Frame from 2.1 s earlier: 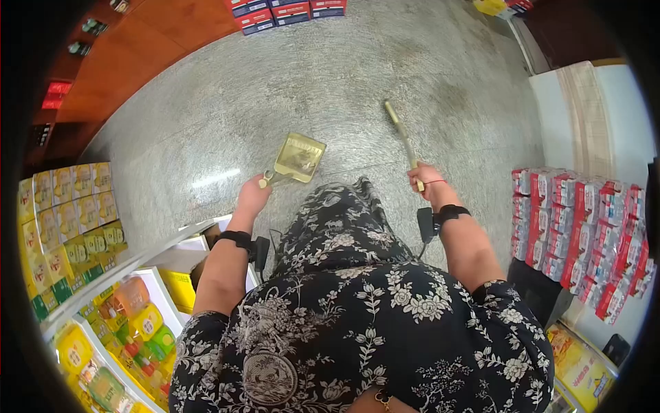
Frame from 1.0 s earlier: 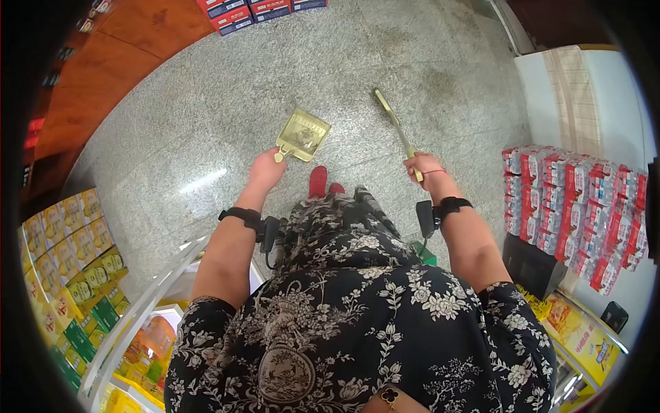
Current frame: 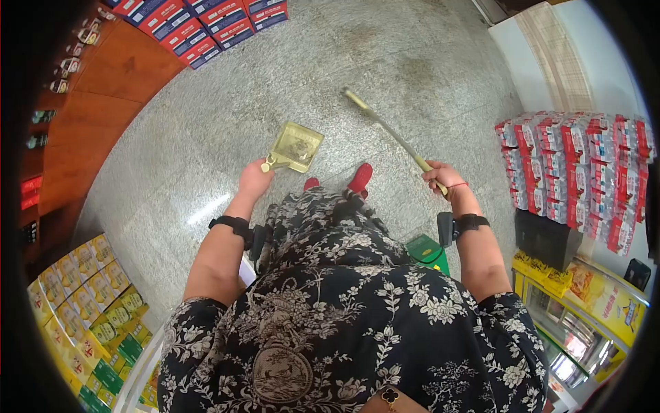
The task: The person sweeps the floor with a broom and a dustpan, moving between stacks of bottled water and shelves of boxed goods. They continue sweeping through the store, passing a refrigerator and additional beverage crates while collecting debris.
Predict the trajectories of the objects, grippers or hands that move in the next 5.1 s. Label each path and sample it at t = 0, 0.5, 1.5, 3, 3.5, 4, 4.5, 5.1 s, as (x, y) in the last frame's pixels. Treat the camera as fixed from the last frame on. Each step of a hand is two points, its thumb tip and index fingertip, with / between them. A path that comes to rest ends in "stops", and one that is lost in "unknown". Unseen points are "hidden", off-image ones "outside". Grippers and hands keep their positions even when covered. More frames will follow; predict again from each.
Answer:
yellow-green long-handled dustpan: (295, 149) (330, 136) (380, 111) (412, 60) (422, 56) (430, 59) (461, 67) (489, 81)
yellow-green broom: (394, 135) (390, 144) (446, 125) (457, 92) (489, 97) (466, 96) (515, 117) (515, 111)
left hand: (271, 172)/(271, 163) (301, 162)/(299, 152) (352, 129)/(347, 121) (390, 64)/(388, 59) (397, 56)/(396, 50) (406, 56)/(405, 52) (442, 59)/(438, 55) (476, 73)/(472, 68)
right hand: (424, 177)/(422, 162) (414, 182)/(407, 167) (456, 156)/(453, 152) (487, 128)/(479, 123) (486, 114)/(486, 115) (487, 130)/(479, 125) (517, 139)/(513, 139) (530, 139)/(522, 135)

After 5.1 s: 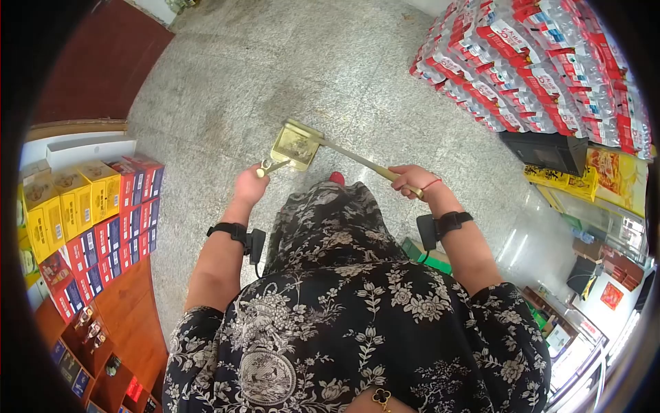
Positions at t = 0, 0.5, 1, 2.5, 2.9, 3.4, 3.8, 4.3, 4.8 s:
yellow-green long-handled dustpan: (295, 148) (308, 140) (314, 132) (299, 55) (294, 51) (297, 46) (300, 42) (332, 18) (352, 6)
yellow-green broom: (353, 156) (429, 129) (383, 138) (360, 63) (371, 44) (351, 49) (377, 30) (403, 13) outside
left hand: (266, 178)/(262, 166) (276, 170)/(272, 160) (283, 160)/(277, 148) (269, 74)/(271, 66) (267, 73)/(269, 65) unknown
right hand: (394, 187)/(389, 171) (442, 166)/(440, 158) (412, 176)/(407, 165) (400, 90)/(395, 86) (409, 70)/(406, 67) (385, 70)/(382, 66) (425, 53)/(418, 50) (423, 32)/(421, 31) (456, 20)/(444, 17)

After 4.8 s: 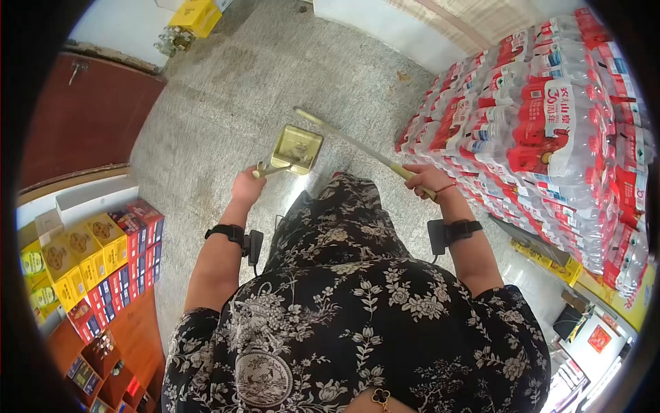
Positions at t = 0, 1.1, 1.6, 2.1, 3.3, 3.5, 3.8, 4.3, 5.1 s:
yellow-green long-handled dustpan: (296, 151) (289, 114) (273, 90) (270, 86) (329, 37) (325, 36) (315, 27) (277, 24) (228, 30)
yellow-green broom: (359, 146) (371, 109) (360, 84) (336, 78) (399, 33) (427, 32) (411, 29) (321, 10) (281, 12)
left hand: (263, 179)/(260, 169) (264, 137)/(264, 126) (249, 114)/(252, 104) (244, 109)/(245, 100) (301, 53)/(297, 51) (296, 52)/(292, 49) (291, 44)/(289, 42) (259, 40)/(259, 38) (214, 49)/(216, 46)
right hand: (409, 186)/(402, 168) (415, 150)/(409, 137) (374, 112)/(376, 109) (380, 105)/(377, 98) (440, 58)/(431, 54) (448, 55)/(444, 53) (419, 44)/(422, 45) (362, 13)/(358, 15) (307, 12)/(307, 14)

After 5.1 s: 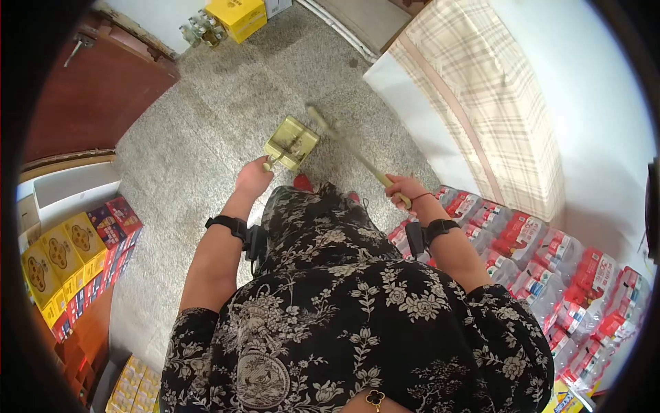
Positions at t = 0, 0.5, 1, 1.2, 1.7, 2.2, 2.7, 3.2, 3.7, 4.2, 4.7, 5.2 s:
yellow-green long-handled dustpan: (290, 145) (270, 138) (252, 121) (249, 119) (233, 138) (246, 199) (275, 288) (331, 327) (337, 335) (339, 337) (357, 351) (373, 357)
yellow-green broom: (359, 156) (364, 108) (314, 98) (296, 91) (284, 44) (256, 154) (229, 227) (304, 307) (271, 336) (301, 338) (310, 371) (332, 367)
left hand: (269, 173)/(269, 159) (249, 171)/(245, 157) (238, 161)/(230, 154) (240, 157)/(232, 152) (246, 183)/(234, 183) (263, 222)/(253, 223) (304, 301)/(297, 301) (350, 325)/(347, 326) (358, 332)/(357, 333) (355, 331)/(357, 331) (371, 343)/(372, 342) (381, 350)/(383, 348)
right hand: (387, 192)/(383, 177) (396, 147)/(395, 129) (356, 118)/(347, 109) (359, 96)/(343, 90) (315, 52)/(310, 48) (294, 119)/(276, 124) (256, 203)/(239, 194) (297, 289)/(290, 284) (259, 321)/(255, 318) (282, 330)/(282, 326) (290, 370)/(286, 366) (316, 368)/(315, 363)

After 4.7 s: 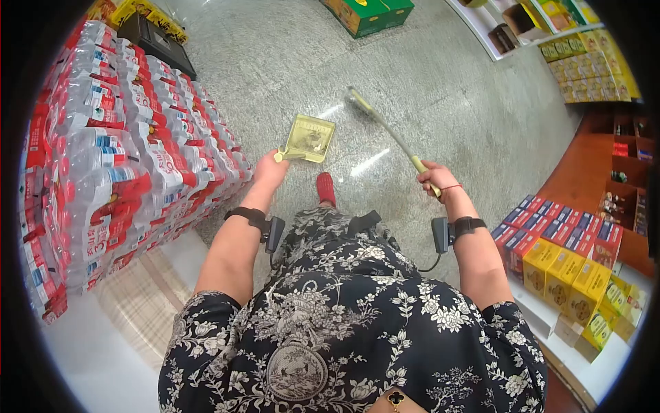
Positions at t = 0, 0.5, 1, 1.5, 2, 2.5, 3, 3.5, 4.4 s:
yellow-green long-handled dustpan: (308, 140) (284, 115) (276, 100) (288, 69) (286, 53) (262, 53) (235, 47) (227, 51) (226, 30)
yellow-green broom: (393, 135) (355, 117) (357, 69) (358, 34) (338, 15) (332, 7) (274, 12) (251, 3) outside
left hand: (285, 162)/(283, 151) (269, 138)/(265, 131) (260, 126)/(257, 120) (269, 99)/(264, 97) (270, 78)/(265, 79) (252, 76)/(247, 78) (231, 66)/(228, 67) (229, 72)/(225, 76) (233, 44)/(229, 50)
right hand: (419, 179)/(420, 162) (381, 149)/(379, 139) (398, 92)/(395, 84) (381, 55)/(378, 53) (387, 19)/(378, 20) (355, 14)/(353, 15) outside (273, 3)/(271, 5) outside

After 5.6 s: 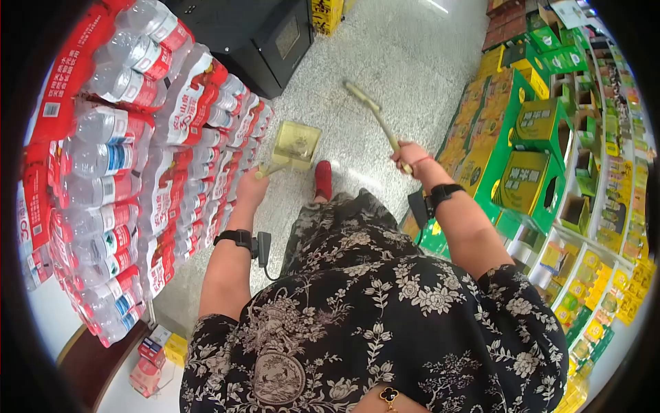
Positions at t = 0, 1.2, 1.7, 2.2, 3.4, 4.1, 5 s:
yellow-green long-handled dustpan: (295, 147) (334, 78) (359, 62) (389, 55) (446, 28) (447, 25) (450, 21)
yellow-green broom: (382, 123) (398, 65) (421, 46) (439, 55) (479, 73) (492, 89) (503, 58)
left hand: (265, 177)/(263, 170) (297, 108)/(295, 99) (322, 82)/(318, 75) (355, 66)/(351, 61) (425, 21)/(429, 22) (430, 14)/(431, 15) (430, 8)/(431, 10)
right hand: (392, 158)/(390, 148) (414, 98)/(410, 93) (461, 79)/(452, 71) (453, 82)/(449, 80) (489, 95)/(485, 99) (496, 102)/(498, 105) (509, 72)/(507, 76)

